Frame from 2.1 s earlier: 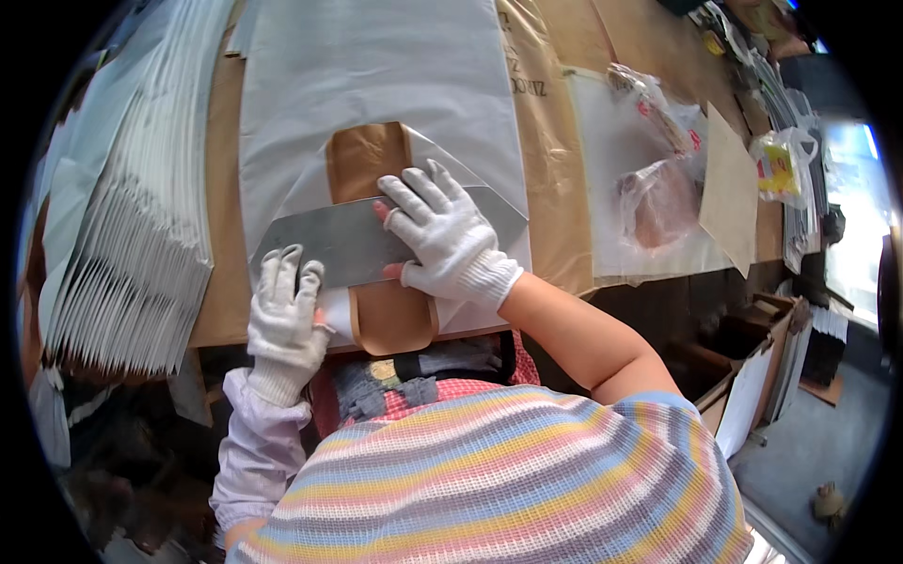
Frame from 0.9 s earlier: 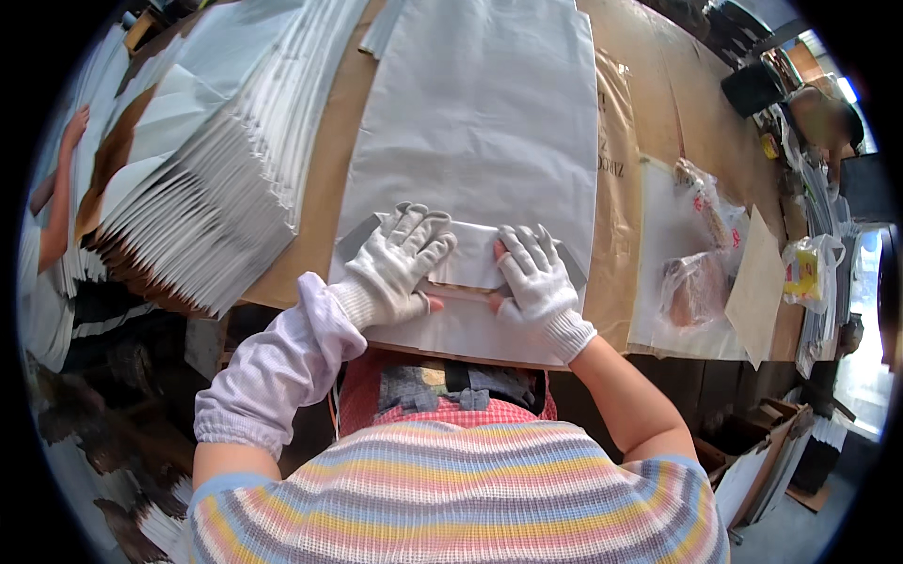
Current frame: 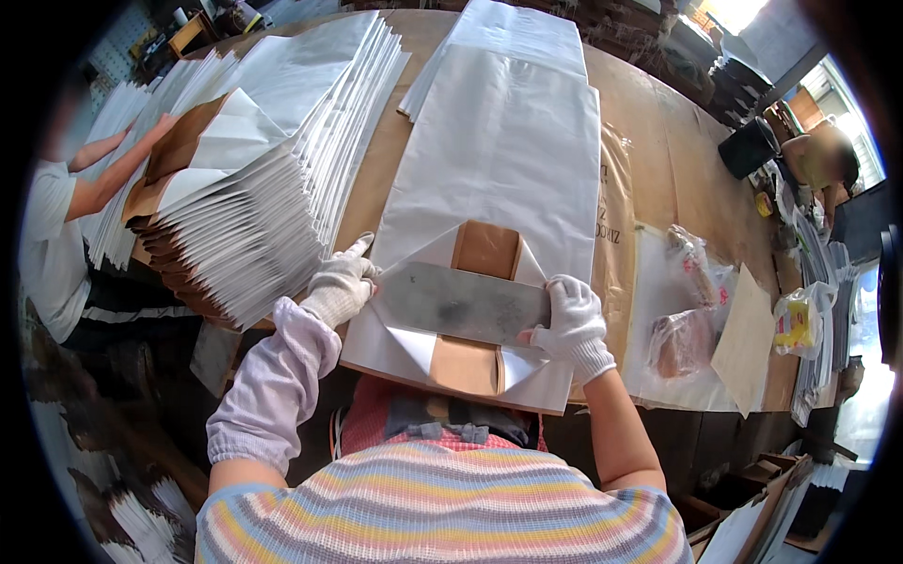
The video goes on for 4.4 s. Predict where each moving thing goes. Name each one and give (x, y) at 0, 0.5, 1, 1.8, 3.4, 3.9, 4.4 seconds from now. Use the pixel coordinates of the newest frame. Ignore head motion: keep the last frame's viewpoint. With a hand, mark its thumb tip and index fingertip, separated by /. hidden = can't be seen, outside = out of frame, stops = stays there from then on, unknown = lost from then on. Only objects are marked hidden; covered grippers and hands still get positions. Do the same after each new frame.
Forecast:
flat metal template plate: (463, 300) (472, 310) (551, 217) stops
white paper sack with brown lining: (491, 197) (490, 197) (466, 197) (259, 100) (241, 98) stops
white paper sack with brown lining: hidden hidden hidden (445, 189) (477, 195) (476, 193) (495, 166)
left hand: (368, 287)/(373, 281) (364, 293)/(369, 286) (383, 263)/(384, 260) (172, 202)/(170, 202) (367, 257)/(354, 265) (367, 246)/(354, 267) (391, 240)/(382, 262)
right hand: (526, 321)/(553, 293) (555, 315)/(570, 297) (577, 325)/(574, 301) (290, 190)/(293, 158) (567, 309)/(571, 311) (570, 306)/(576, 303) (573, 304)/(577, 299)

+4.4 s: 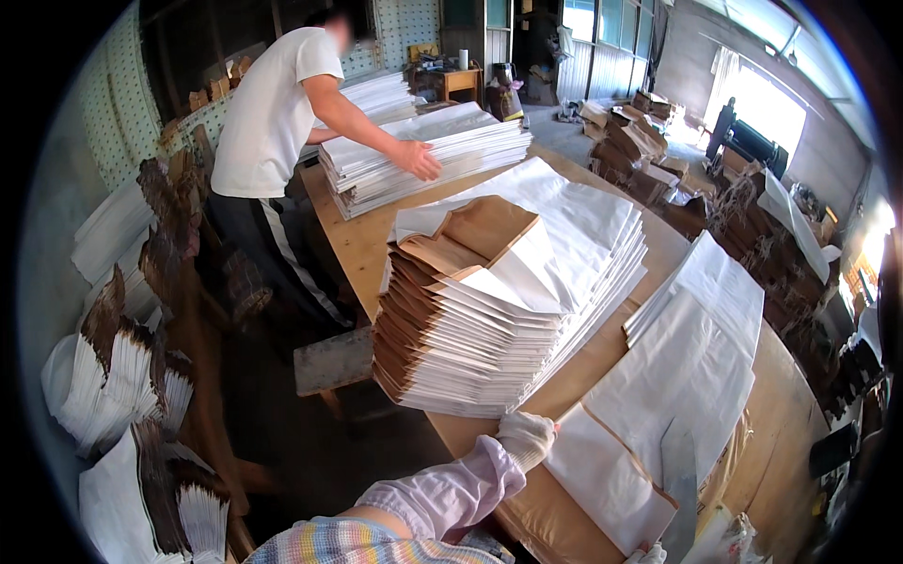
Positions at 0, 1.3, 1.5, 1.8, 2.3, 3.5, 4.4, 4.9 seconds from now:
right hand: (644, 546)/(649, 544) (655, 545)/(670, 538) (663, 528)/(691, 507) (681, 431)/(685, 405) (637, 415)/(645, 397) (647, 425)/(660, 431) (648, 427)/(659, 431) (645, 404)/(658, 396)

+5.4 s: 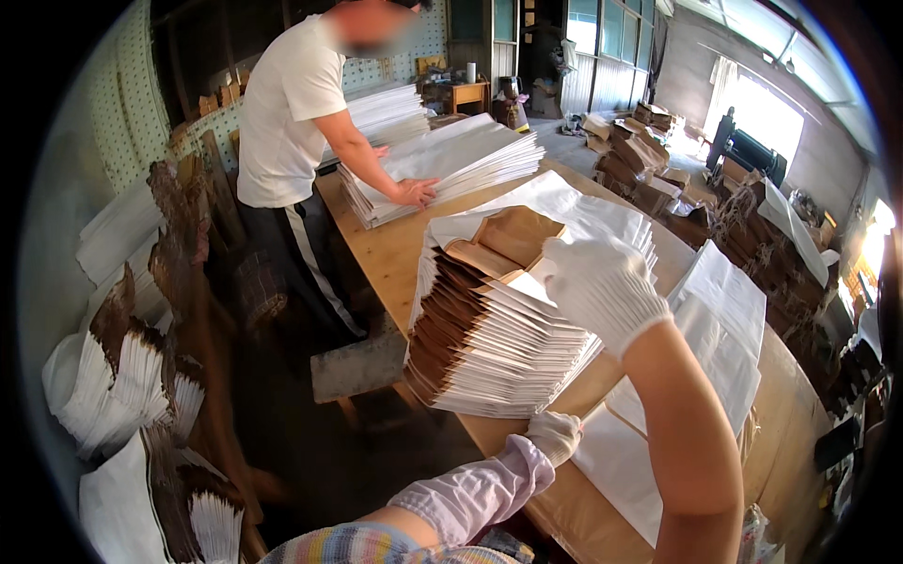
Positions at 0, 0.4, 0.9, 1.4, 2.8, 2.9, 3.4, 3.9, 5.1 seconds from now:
white paper sack with brown lining: (691, 395) (666, 422) (676, 396) (691, 367) (669, 419) (666, 418) (661, 424) (660, 430) (677, 434)
left hand: (581, 428)/(567, 429) (578, 430)/(571, 430) (584, 425)/(573, 425) (571, 440)/(560, 440) (567, 424)/(554, 425) (565, 424)/(552, 424) (559, 424)/(548, 420) (577, 497)/(621, 452) (605, 489)/(646, 448)
right hand: (549, 283)/(554, 261) (595, 280)/(591, 255) (549, 431)/(544, 425) (524, 521)/(528, 508) (676, 526)/(689, 523) (672, 529)/(677, 532) (639, 510)/(664, 489) (607, 493)/(640, 463) (615, 547)/(654, 520)

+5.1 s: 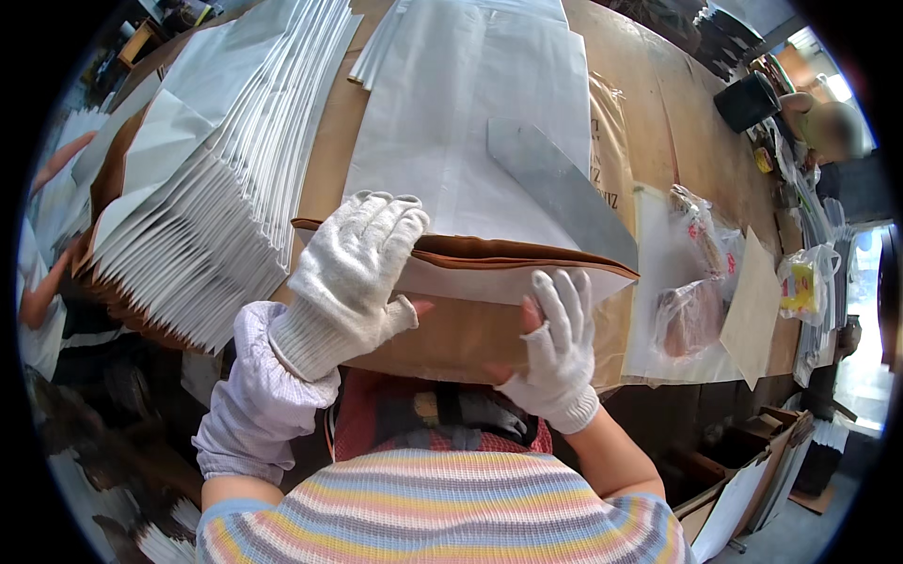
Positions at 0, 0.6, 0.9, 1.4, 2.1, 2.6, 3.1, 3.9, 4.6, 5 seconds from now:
flat metal template plate: (564, 190) (564, 190) (564, 190) (564, 190) (564, 190) (564, 190) (564, 190) (564, 190) (550, 178) (439, 295)
white paper sack with brown lining: (466, 162) (476, 198) (475, 216) (475, 185) (458, 187) (446, 177) (445, 186) (456, 188) (449, 178) (457, 178)
left hand: (415, 300)/(418, 216) (411, 302)/(422, 271) (498, 352)/(513, 323) (471, 269)/(477, 231) (361, 296)/(371, 245) (307, 266)/(352, 243) (340, 293)/(340, 268) (398, 309)/(385, 248) (449, 288)/(431, 219) (370, 330)/(340, 280)
right hand: (502, 351)/(522, 298) (619, 367)/(578, 303) (629, 321)/(577, 277) (518, 317)/(535, 266) (480, 290)/(498, 233) (432, 321)/(418, 297) (401, 326)/(388, 294) (432, 231)/(434, 202) (605, 207)/(607, 198) (509, 268)/(507, 262)

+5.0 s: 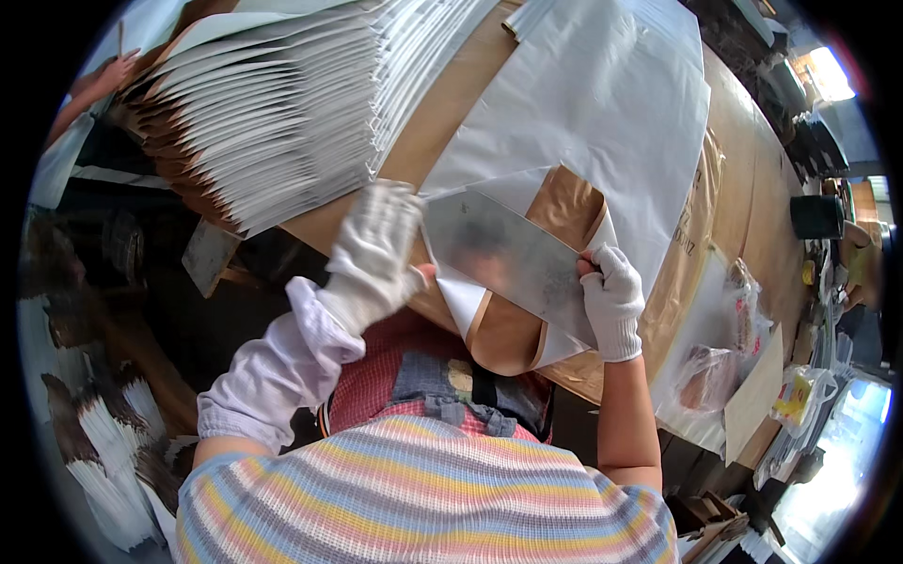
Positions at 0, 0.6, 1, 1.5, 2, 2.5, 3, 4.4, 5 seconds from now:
flat metal template plate: (511, 264) (505, 258) (521, 257) (521, 269) (520, 256) (534, 230) (517, 264) (679, 240) (679, 240)
white paper sack with brown lining: (578, 162) (573, 154) (588, 169) (598, 178) (580, 158) (579, 146) (573, 152) (590, 144) outside
left hand: (427, 272)/(420, 210) (440, 286)/(462, 246) (421, 276)/(448, 241) (417, 280)/(445, 244) (445, 262)/(452, 257) (481, 217)/(484, 163) (491, 301)/(534, 243) (425, 185)/(430, 183) (175, 43)/(176, 50)
right hand: (587, 267)/(588, 260) (581, 258)/(582, 250) (511, 287)/(537, 236) (507, 290)/(532, 240) (567, 331)/(573, 324) (573, 266)/(610, 257) (527, 315)/(541, 259) (631, 319)/(645, 305) (379, 30)/(377, 10)

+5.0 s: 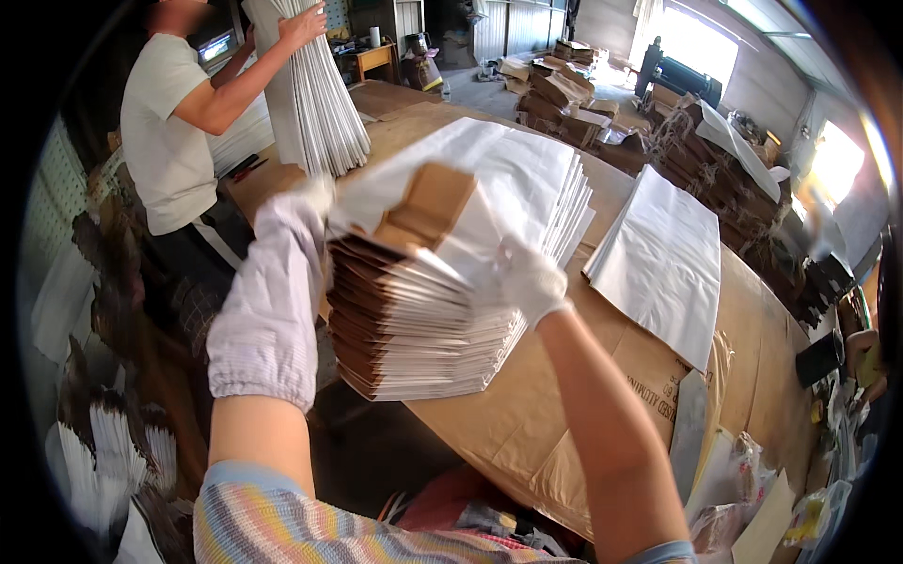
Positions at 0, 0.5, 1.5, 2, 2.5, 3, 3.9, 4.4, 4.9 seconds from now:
flat metal template plate: (689, 430) (681, 439) (647, 363) stops
white paper sack with brown lining: (473, 183) (484, 212) stops
bundle of flat white sacks: (663, 261) (663, 261) (663, 261) (651, 246) (639, 377) (647, 407) (636, 417) (647, 432) (634, 428)
left hand: (338, 187)/(335, 193) (423, 392)/(432, 356) (500, 444)/(514, 411) (502, 443)/(518, 409) (491, 405)/(496, 380) (496, 441)/(500, 404) (501, 426)/(511, 399) (516, 414)/(538, 407) (512, 426)/(520, 416)
right hand: (508, 273)/(507, 254) (671, 465)/(699, 463) (640, 339)/(650, 310) (660, 325)/(660, 313) (592, 502)/(595, 494) (619, 517)/(653, 506) (637, 480)/(655, 466) (652, 502)/(661, 491) (636, 515)/(641, 510)

